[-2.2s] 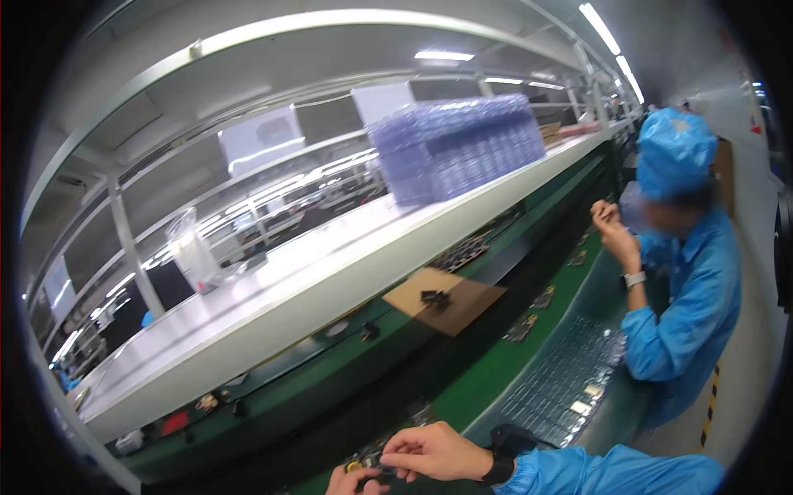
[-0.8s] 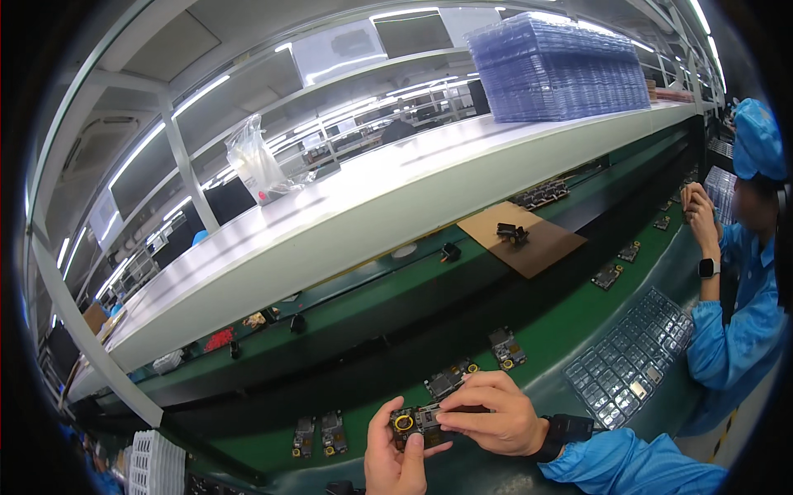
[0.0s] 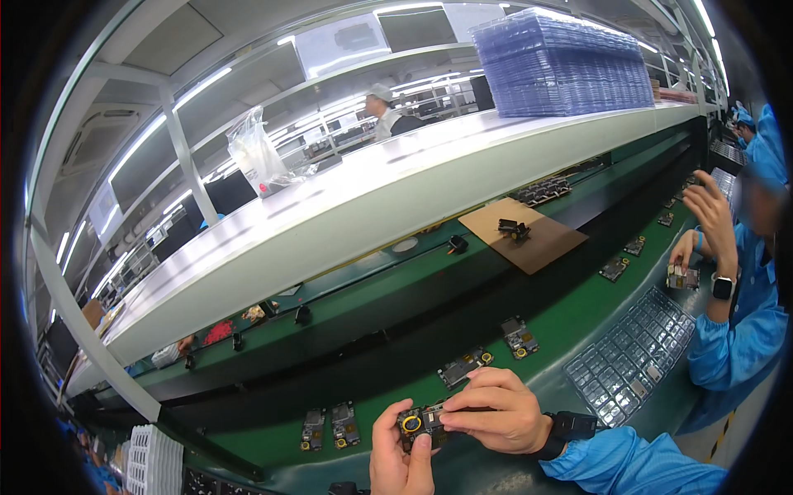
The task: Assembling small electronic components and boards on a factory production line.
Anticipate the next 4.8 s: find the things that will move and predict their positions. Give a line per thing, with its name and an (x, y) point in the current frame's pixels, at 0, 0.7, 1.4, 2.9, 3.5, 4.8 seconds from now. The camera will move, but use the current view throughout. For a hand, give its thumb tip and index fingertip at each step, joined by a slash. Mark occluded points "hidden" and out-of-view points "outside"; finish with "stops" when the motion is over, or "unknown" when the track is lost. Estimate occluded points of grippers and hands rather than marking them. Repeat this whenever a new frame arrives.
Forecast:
circuit board with yellow ring: (426, 424) (423, 427) (417, 436) (443, 437) (313, 414) hidden
circuit board with yellow ring: (312, 428) (312, 428) (312, 428) (312, 428) (312, 428) (415, 416)
small silver metal shield: (432, 418) (431, 422) (425, 431) (442, 432) hidden hidden
left hand: (428, 437)/(409, 399) (425, 436)/(410, 405) (418, 435)/(401, 419) (437, 430)/(432, 423) (315, 422)/(302, 418) (396, 415)/(367, 416)
right hand: (461, 422)/(448, 418) (452, 430)/(446, 424) (455, 436)/(440, 431) (448, 444)/(455, 434) (435, 430)/(432, 424) (602, 400)/(600, 391)

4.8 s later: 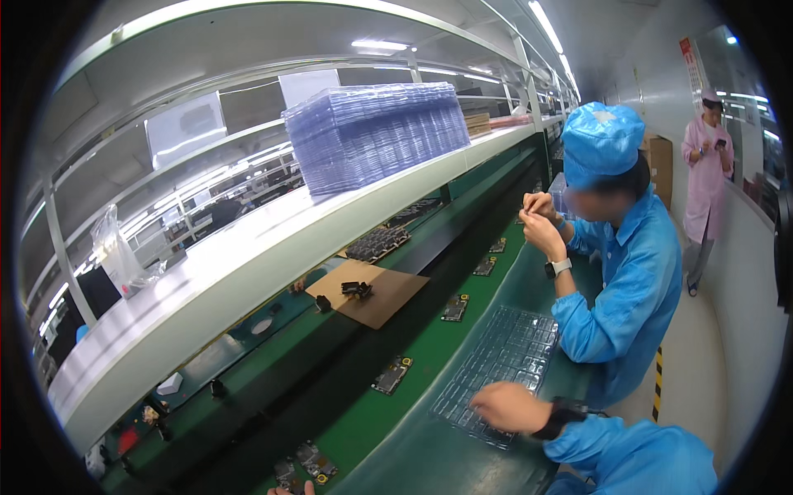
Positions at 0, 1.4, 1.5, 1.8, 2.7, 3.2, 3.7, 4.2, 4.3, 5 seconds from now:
circuit board with yellow ring: (286, 474) outside outside outside outside outside outside outside outside outside
left hand: (302, 482)/(279, 489) outside outside outside outside outside outside outside outside outside
right hand: (481, 415)/(476, 408) (504, 407)/(511, 401) (487, 415)/(488, 412) (401, 494)/(388, 489) outside outside outside outside outside outside

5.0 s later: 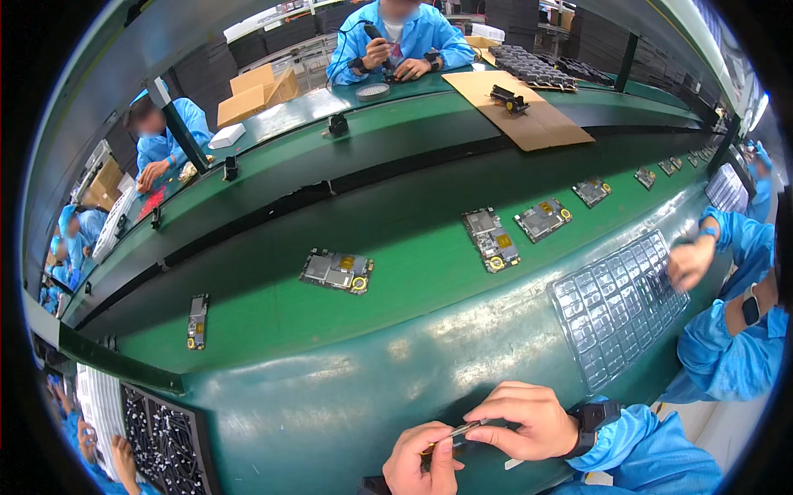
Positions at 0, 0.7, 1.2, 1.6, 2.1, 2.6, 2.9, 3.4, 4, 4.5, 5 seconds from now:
circuit board with yellow ring: (456, 434) (436, 440) (415, 446) (396, 443) (368, 448) (353, 440) (335, 452) (320, 456) (307, 451) (296, 451) (276, 457)
small silver metal shield: (461, 428) (440, 433) hidden hidden hidden (348, 428) (339, 440) (327, 445) (314, 440) (309, 440) (296, 449)
left hand: (446, 441)/(441, 428) (432, 442)/(425, 426) (403, 436)/(399, 421) (380, 427)/(376, 405) (362, 436)/(362, 428) (319, 435)/(324, 414) (309, 444)/(316, 422) (283, 435)/(305, 421) (262, 426)/(294, 416) (256, 428)/(288, 417) (247, 444)/(281, 434)
right hand: (476, 434)/(473, 419) (446, 445)/(446, 428) (424, 442)/(421, 429) (401, 434)/(395, 428) (374, 442)/(379, 436) (369, 420)/(360, 408) (363, 431)/(352, 418) (349, 440)/(339, 429) (331, 436)/(326, 428) (328, 433)/(323, 429) (317, 441)/(311, 435)

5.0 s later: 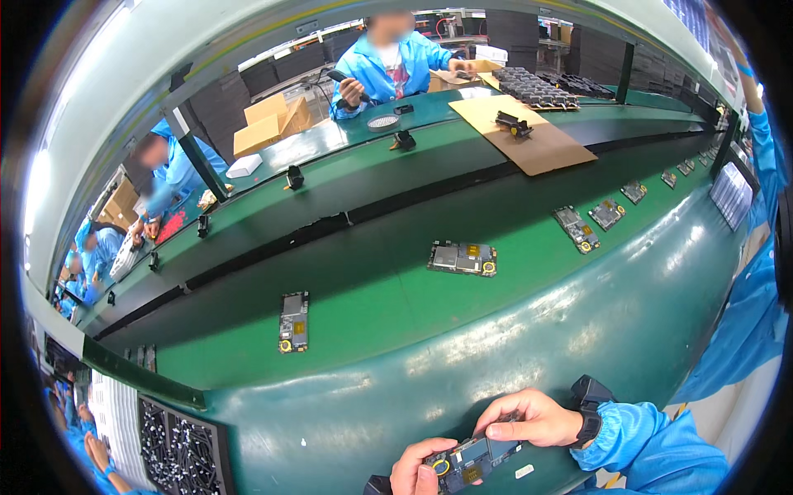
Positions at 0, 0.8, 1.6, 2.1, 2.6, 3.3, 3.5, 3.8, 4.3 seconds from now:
circuit board with yellow ring: (472, 459) (438, 447) (389, 274) stops
left hand: (421, 464)/(446, 443) (420, 422)/(406, 393) (337, 379)/(334, 369) (330, 366)/(324, 345) (316, 355)/(314, 338) (326, 376)/(322, 360) (323, 378)/(320, 362) stops
right hand: (491, 433)/(474, 433) (466, 456)/(460, 456) (364, 367)/(359, 353) (342, 388)/(332, 369) (337, 395)/(330, 381) (336, 420)/(330, 404) (337, 423)/(330, 407) (339, 427)/(331, 402) (329, 417)/(322, 405)

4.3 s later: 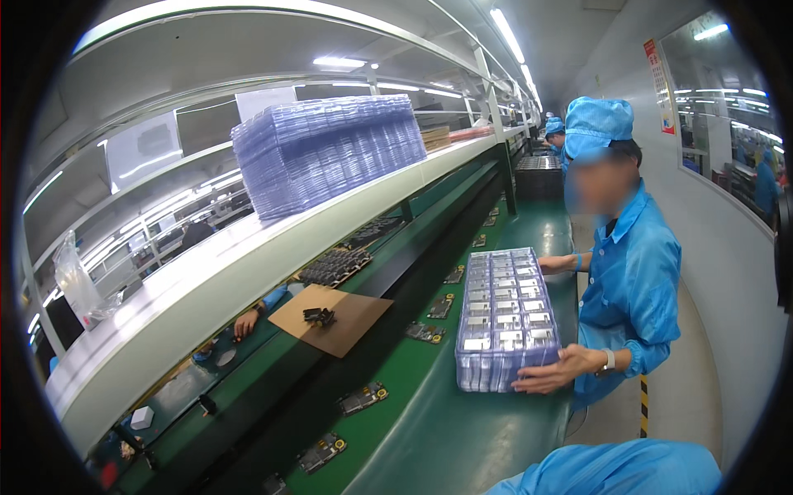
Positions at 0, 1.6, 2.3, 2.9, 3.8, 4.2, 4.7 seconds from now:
right hand: outside outside (396, 453)/(391, 446) outside outside outside outside

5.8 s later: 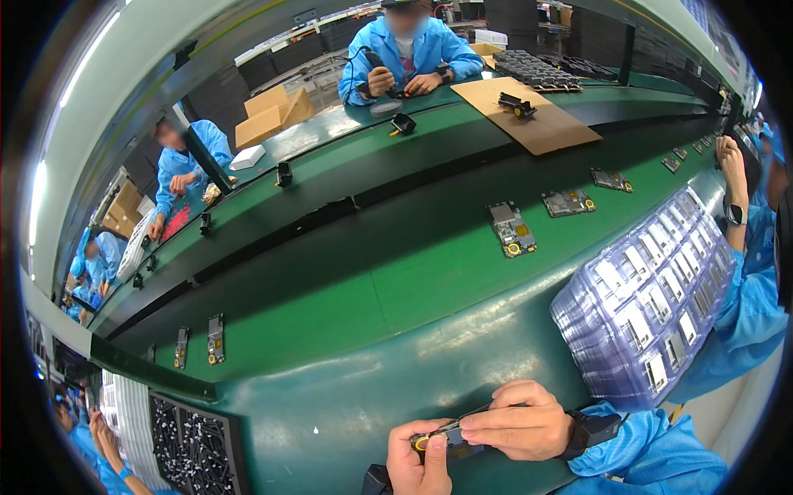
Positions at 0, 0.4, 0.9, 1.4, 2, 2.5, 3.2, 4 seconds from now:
circuit board with yellow ring: (449, 439) (453, 439) (465, 439) (481, 449) (363, 303) (390, 313) stops
circuit board with yellow ring: (216, 338) (216, 338) (216, 338) (216, 338) (216, 338) (216, 338) (216, 338) (259, 320)
left hand: (441, 437)/(435, 424) (441, 440)/(435, 427) (454, 445)/(448, 437) (461, 441)/(459, 426) (325, 366)/(328, 353) (341, 375)/(343, 361) (340, 377)/(338, 363) (257, 344)/(236, 340)
right hand: (487, 433)/(471, 430) (485, 435)/(472, 431) (476, 438)/(471, 422) (465, 452)/(475, 436) (377, 322)/(377, 320) outside/(530, 488) (598, 459)/(587, 446) (490, 446)/(481, 438)

